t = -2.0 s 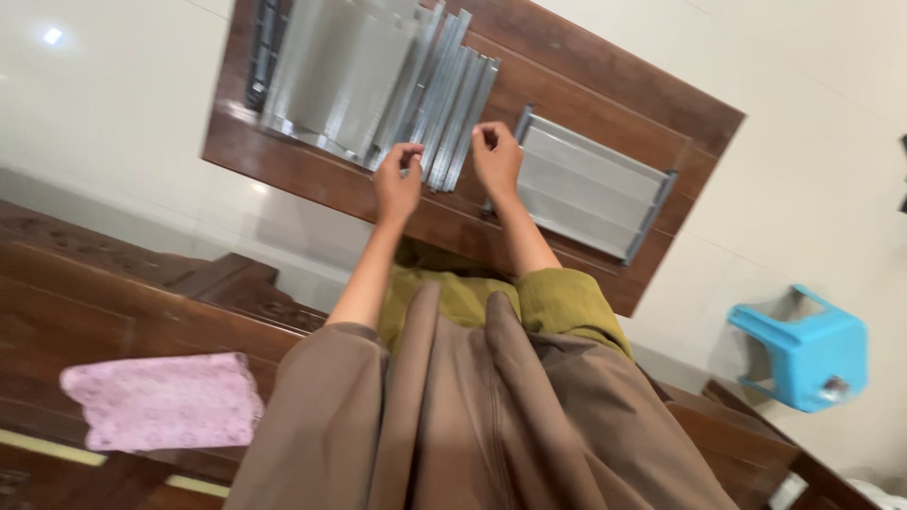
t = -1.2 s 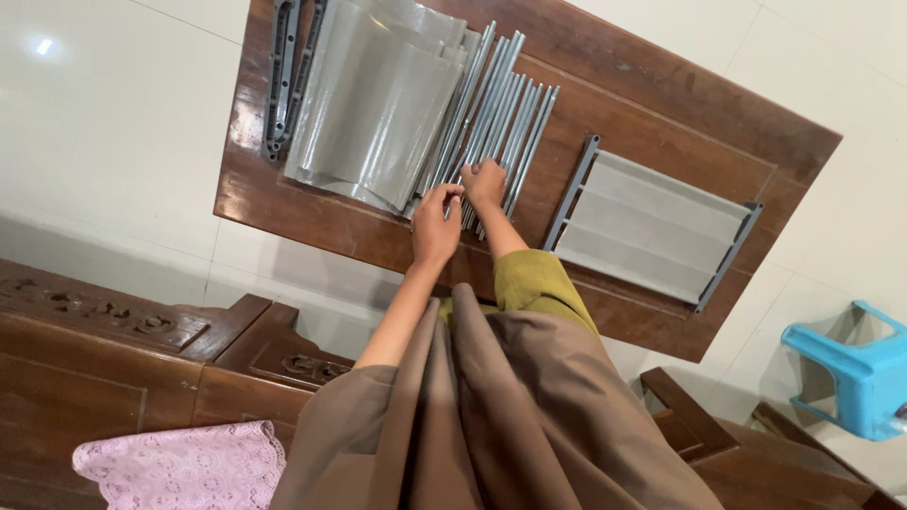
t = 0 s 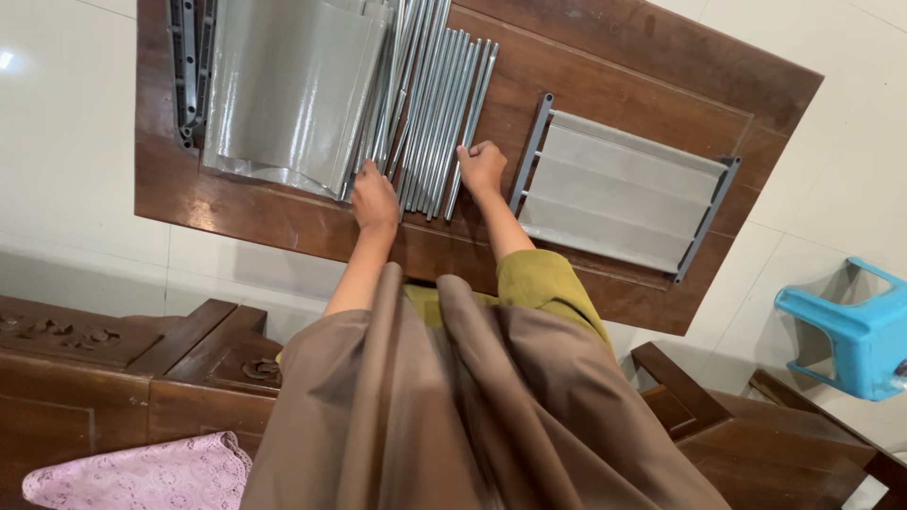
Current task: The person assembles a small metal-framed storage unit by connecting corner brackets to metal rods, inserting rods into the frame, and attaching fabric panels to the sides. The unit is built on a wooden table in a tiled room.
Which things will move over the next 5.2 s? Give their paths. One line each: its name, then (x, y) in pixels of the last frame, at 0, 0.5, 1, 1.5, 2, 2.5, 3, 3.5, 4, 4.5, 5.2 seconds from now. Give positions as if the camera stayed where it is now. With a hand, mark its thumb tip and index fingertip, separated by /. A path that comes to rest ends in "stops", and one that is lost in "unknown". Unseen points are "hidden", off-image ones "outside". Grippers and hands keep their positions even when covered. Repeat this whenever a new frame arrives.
short metal rod: (472, 130) (622, 133) (632, 101) (599, 100) (593, 97) (590, 104) (589, 100) (607, 88) stops
short metal rod: (466, 125) (466, 125) (466, 125) (466, 125) (466, 125) (466, 125) (466, 125) (466, 125) (479, 124) (589, 234) (577, 265)
left hand: (383, 178)/(370, 168) (450, 171)/(449, 164) (508, 207)/(525, 174) (500, 195)/(522, 175) (497, 192)/(523, 176) (499, 192)/(519, 175) (500, 194)/(518, 173) (447, 202)/(447, 186) (449, 212)/(447, 190) (515, 240)/(517, 231) (483, 244)/(516, 218)
right hand: (461, 146)/(473, 155) (602, 111)/(596, 120) (626, 79)/(606, 94) (588, 82)/(585, 84) (621, 81)/(619, 115) (619, 77)/(605, 118) (631, 72)/(623, 113) (474, 168)/(482, 163) (466, 185)/(477, 185) (591, 238)/(593, 240) (602, 254)/(591, 280)

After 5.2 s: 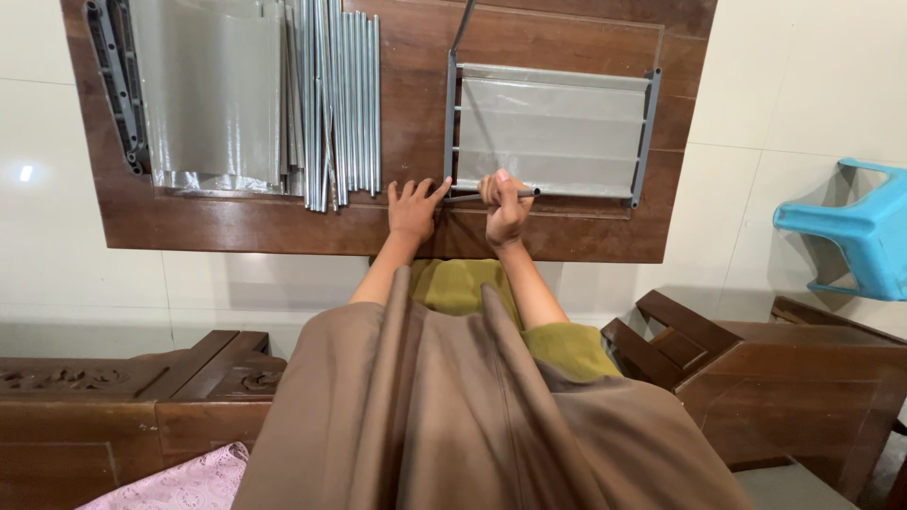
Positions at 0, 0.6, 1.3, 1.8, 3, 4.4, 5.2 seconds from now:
short metal rod: (492, 195) (459, 208) (458, 216) (458, 216) (466, 206) stops
short metal rod: (377, 103) (377, 103) (377, 103) (377, 103) (388, 101) (735, 130) (752, 85)
left hand: (426, 211)/(449, 178) (432, 214)/(447, 178) (428, 205)/(447, 180) (426, 209)/(448, 179) (362, 171)/(358, 166) (631, 166)/(640, 123) (588, 160)/(616, 130)
right hand: (503, 174)/(504, 204) (442, 211)/(452, 213) (437, 222)/(459, 227) (448, 213)/(472, 236) (381, 174)/(395, 177) (748, 138)/(730, 136) (752, 88)/(740, 91)

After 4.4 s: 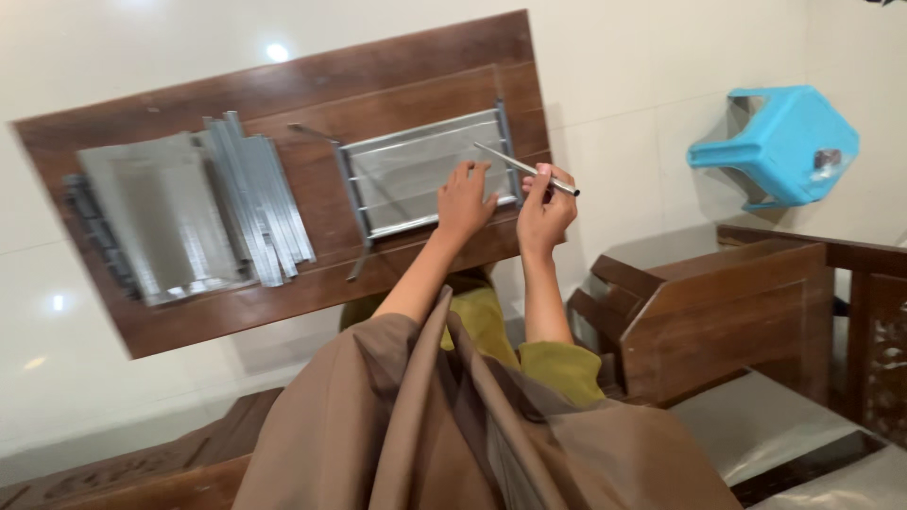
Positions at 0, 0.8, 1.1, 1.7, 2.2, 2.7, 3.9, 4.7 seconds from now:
short metal rod: (526, 169) (564, 110) (554, 105) (537, 88) (536, 97) (536, 107) (537, 102) (544, 108)
left hand: (496, 198)/(489, 163) (493, 184)/(511, 150) (492, 186)/(512, 157) (492, 193)/(513, 171) (490, 194)/(510, 174) (490, 193)/(511, 173) (473, 171)/(464, 156) (304, 228)/(305, 219)
right hand: (544, 169)/(537, 167) (573, 105)/(568, 109) (558, 101)/(556, 103) (539, 83)/(536, 95) (550, 84)/(546, 105) (536, 86)/(547, 108) (557, 81)/(544, 92) (318, 213)/(328, 210)

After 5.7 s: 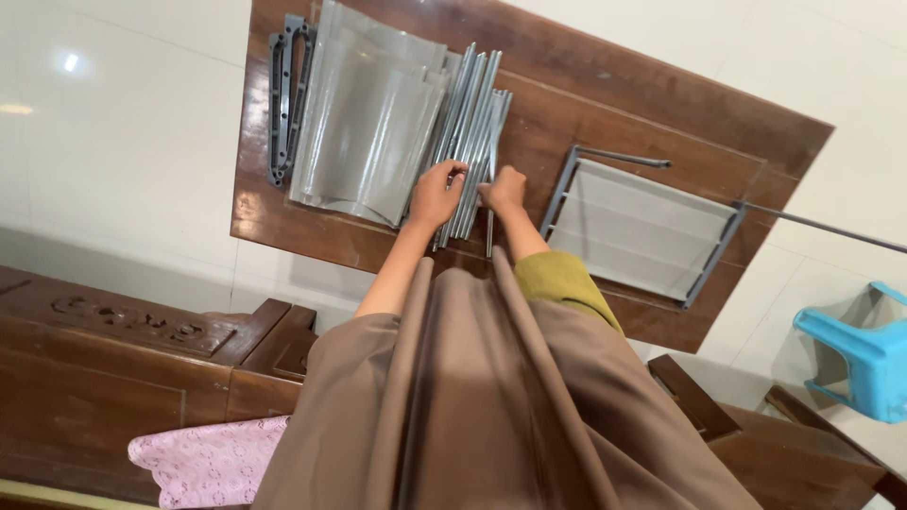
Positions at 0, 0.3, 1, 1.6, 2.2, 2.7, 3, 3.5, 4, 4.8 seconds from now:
short metal rod: (492, 193) (516, 137) (811, 368) (755, 358) (740, 351) (741, 345) (743, 347) (729, 340) (735, 342) (772, 366)
left hand: (459, 176)/(462, 165) (494, 193)/(503, 167) (720, 325)/(744, 302) (654, 320)/(676, 290) (642, 318)/(669, 287) (641, 319)/(671, 289) (641, 319)/(672, 291) (642, 319)/(673, 291) (639, 319)/(670, 292) (760, 378)/(769, 364)
right hand: (480, 186)/(494, 182) (500, 170)/(516, 154) (851, 379)/(837, 378) (789, 367)/(780, 365) (783, 363)/(790, 360) (828, 381)/(786, 378) (826, 385)/(791, 387) (804, 372)/(784, 388) (819, 384)/(798, 391) (848, 422)/(842, 413)

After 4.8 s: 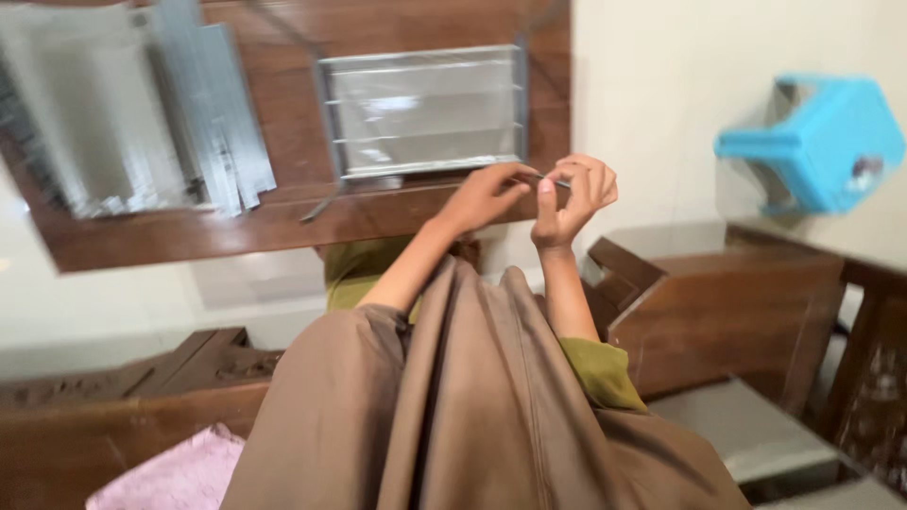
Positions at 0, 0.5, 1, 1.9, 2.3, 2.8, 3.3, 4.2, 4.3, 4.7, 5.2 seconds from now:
glossy gray fabric panel: (102, 111) (102, 111) (102, 111) (105, 120) outside (62, 38) (255, 98) (72, 101) (66, 96) (62, 67) outside
left hand: (523, 191)/(531, 176) (224, 183)/(227, 170) (162, 180)/(153, 171) (185, 203)/(149, 182) (92, 202)/(77, 177) (218, 244)/(157, 181) (389, 254)/(348, 202) (109, 202)/outside (106, 185)/outside (45, 109)/(9, 77) (56, 100)/(211, 66)
right hand: (539, 181)/(547, 178) (214, 167)/(226, 166) (231, 156)/(250, 154) (188, 160)/(200, 159) (65, 200)/(88, 185) (182, 120)/(235, 152) (365, 187)/(383, 173) (141, 15)/outside (18, 75)/outside (120, 81)/outside outside

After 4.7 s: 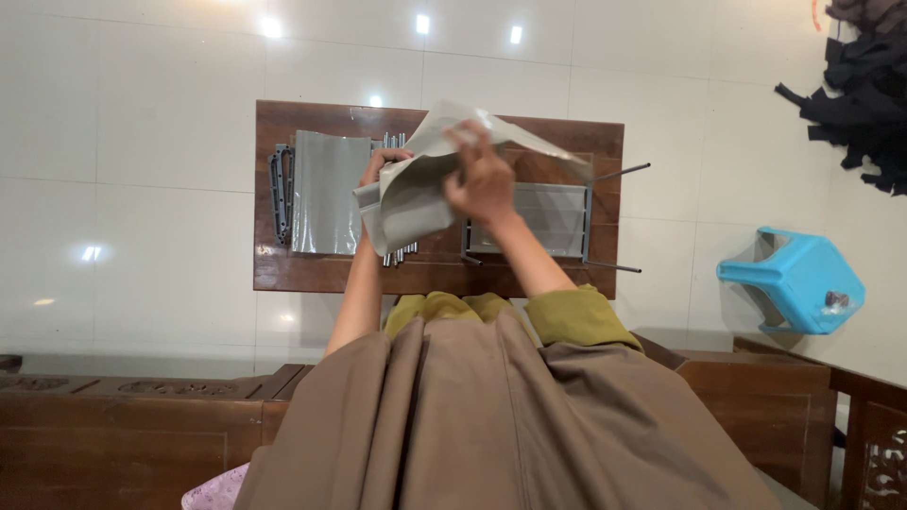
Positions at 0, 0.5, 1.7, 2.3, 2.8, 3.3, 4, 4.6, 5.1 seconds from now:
glossy gray fabric panel: (442, 163) (507, 144) (503, 126) (506, 155) (521, 166) (510, 175) (509, 179) (520, 186) (523, 185)
left hand: (414, 178)/(405, 163) (417, 175)/(459, 169) (414, 146)/(422, 130) (462, 179)/(457, 172) (502, 185)/(486, 173) (474, 272)/(472, 260) (473, 268)/(475, 260) (484, 257)/(480, 256) (475, 260)/(474, 257)
right hand: (458, 171)/(450, 139) (547, 139)/(552, 135) (573, 125)/(572, 124) (506, 202)/(520, 187) (494, 217)/(501, 216) (508, 209)/(522, 208) (504, 213)/(513, 208) (489, 250)/(503, 251) (491, 259)/(495, 244)

